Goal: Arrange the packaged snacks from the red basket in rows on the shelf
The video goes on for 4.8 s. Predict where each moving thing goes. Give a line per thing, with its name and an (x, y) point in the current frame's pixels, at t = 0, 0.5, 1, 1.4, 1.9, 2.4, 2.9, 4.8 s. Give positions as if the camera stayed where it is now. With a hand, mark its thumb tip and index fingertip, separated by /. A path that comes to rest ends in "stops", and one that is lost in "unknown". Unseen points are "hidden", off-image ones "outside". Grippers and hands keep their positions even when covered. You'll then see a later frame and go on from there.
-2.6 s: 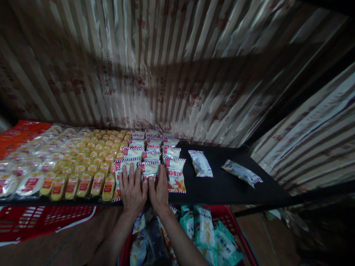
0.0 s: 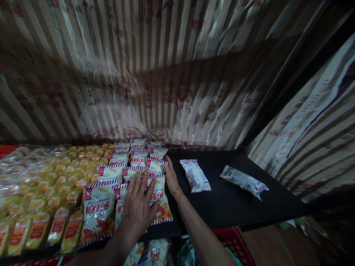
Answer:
white and orange shrimp snack packet: (159, 198) (159, 198) (159, 198) (159, 198) (152, 203) (155, 202) (159, 201) (157, 199)
left hand: (157, 199)/(156, 179) (164, 194)/(161, 174) (165, 196)/(162, 174) (137, 202)/(134, 182) (135, 218)/(134, 197) (142, 222)/(143, 200) (166, 207)/(163, 187) (163, 196)/(162, 180)
right hand: (166, 163)/(167, 155) (169, 151)/(166, 147) (169, 156)/(166, 150) (172, 167)/(171, 157) (158, 191)/(161, 174) (162, 193)/(168, 175) (166, 169)/(167, 159) (172, 156)/(165, 151)

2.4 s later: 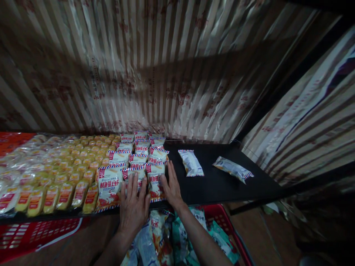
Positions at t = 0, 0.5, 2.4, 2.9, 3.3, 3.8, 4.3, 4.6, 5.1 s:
left hand: (146, 194)/(147, 178) (166, 185)/(164, 169) (163, 177)/(163, 165) (163, 177)/(162, 165) (160, 188)/(163, 172) (142, 196)/(138, 180) (142, 192)/(140, 175) (144, 193)/(141, 177) (125, 192)/(122, 178)
right hand: (163, 174)/(168, 161) (167, 156)/(168, 148) (171, 146)/(165, 142) (171, 146)/(170, 141) (161, 177)/(159, 164) (151, 179)/(153, 165) (153, 178)/(154, 165) (152, 179)/(155, 164) (151, 183)/(154, 169)

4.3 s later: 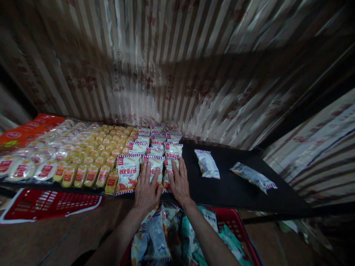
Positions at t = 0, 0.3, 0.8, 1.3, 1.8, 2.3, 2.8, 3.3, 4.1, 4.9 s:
left hand: (159, 184)/(159, 168) (161, 185)/(160, 169) (145, 182)/(143, 168) (138, 177)/(136, 164) (129, 182)/(126, 170) (115, 189)/(111, 178) (112, 188)/(107, 177) (116, 180)/(113, 177) (120, 181)/(116, 169) (143, 189)/(138, 173)

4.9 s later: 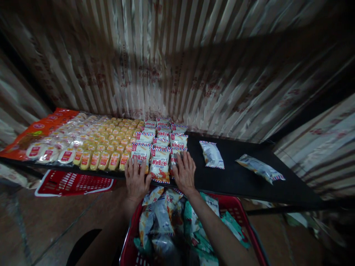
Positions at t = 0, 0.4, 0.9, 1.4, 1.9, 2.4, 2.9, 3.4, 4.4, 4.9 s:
white shrimp snack packet with striped ends: (212, 154) (212, 154) (212, 154) (212, 154) (212, 154) (212, 154) (212, 154) (212, 154) (218, 169) (216, 173)
left hand: (149, 174)/(145, 160) (160, 175)/(158, 161) unknown
right hand: (175, 166)/(177, 154) (169, 168)/(173, 155) (169, 168)/(173, 155) (168, 169)/(172, 155) (177, 182)/(179, 167) (208, 205)/(209, 190) (227, 181)/(228, 170) (225, 162)/(222, 155) (231, 181)/(229, 169) (234, 188)/(231, 176)

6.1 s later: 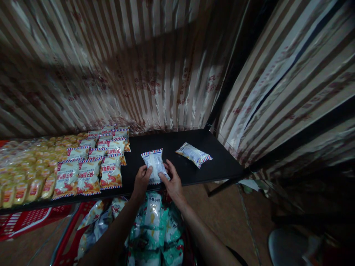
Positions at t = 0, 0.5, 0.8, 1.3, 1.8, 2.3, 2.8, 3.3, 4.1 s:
white shrimp snack packet with striped ends: (155, 166) (155, 166) (153, 168) (155, 166) (160, 163) (160, 162) (157, 166) (152, 164) (143, 147)
left hand: (153, 167)/(151, 166) (152, 167)/(151, 167) (154, 168)/(151, 168) (155, 167)/(151, 168) (155, 168)/(156, 163) (156, 176)/(157, 167) (154, 171)/(151, 167) (152, 168)/(150, 167) (139, 151)/(136, 147)
right hand: (161, 173)/(166, 160) (166, 172)/(169, 160) (166, 176)/(159, 166) (164, 177)/(160, 164) (160, 177)/(167, 161) (164, 173)/(167, 160) (162, 175)/(163, 163) (154, 168)/(155, 164) (146, 150)/(149, 145)

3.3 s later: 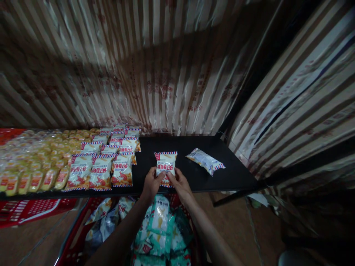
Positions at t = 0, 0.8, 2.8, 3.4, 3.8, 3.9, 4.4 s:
white shrimp snack packet with striped ends: (165, 167) (154, 148) (147, 134) stops
left hand: (165, 171)/(162, 169) (151, 152)/(148, 148) (150, 141)/(149, 138) (149, 141)/(147, 139) (153, 149)/(153, 147) (154, 154)/(155, 152) (152, 181)/(156, 175)
right hand: (169, 171)/(168, 166) (158, 152)/(160, 147) (151, 140)/(150, 136) (150, 141)/(149, 134) (154, 149)/(154, 141) (155, 154)/(154, 147) (153, 178)/(148, 172)

